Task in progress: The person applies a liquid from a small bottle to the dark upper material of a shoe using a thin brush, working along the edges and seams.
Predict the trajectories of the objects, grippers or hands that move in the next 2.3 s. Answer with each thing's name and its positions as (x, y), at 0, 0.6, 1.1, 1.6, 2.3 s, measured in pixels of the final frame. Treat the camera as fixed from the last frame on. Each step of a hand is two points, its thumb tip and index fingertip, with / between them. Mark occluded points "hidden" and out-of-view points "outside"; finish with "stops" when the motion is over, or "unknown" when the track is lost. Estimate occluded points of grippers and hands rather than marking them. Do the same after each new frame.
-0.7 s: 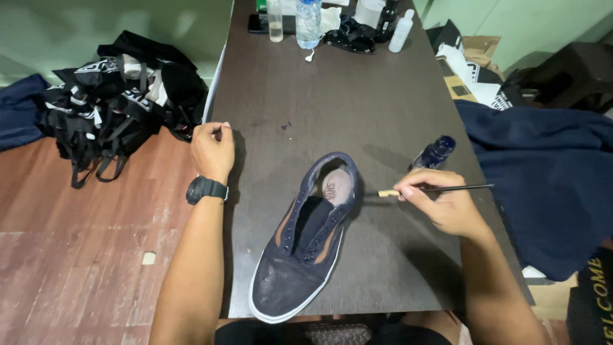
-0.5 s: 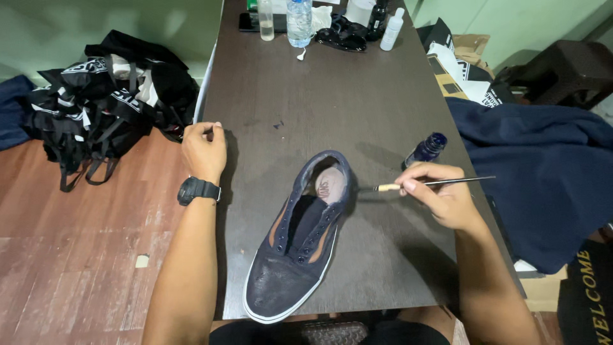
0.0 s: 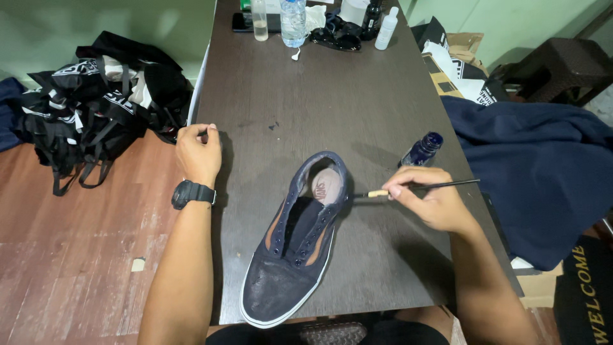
dark navy sneaker: (294, 240) (294, 240) (294, 240) (301, 238) (295, 223)
thin black paintbrush: (416, 189) (414, 183) (413, 183) (431, 185) (414, 223)
left hand: (211, 130)/(209, 132) (213, 130)/(211, 132) (241, 127)/(245, 128) (283, 309)/(242, 227) (218, 273)/(163, 205)
right hand: (389, 187)/(385, 194) (392, 176)/(385, 179) (393, 180)/(383, 182) (406, 184)/(394, 186) (409, 221)/(396, 217)

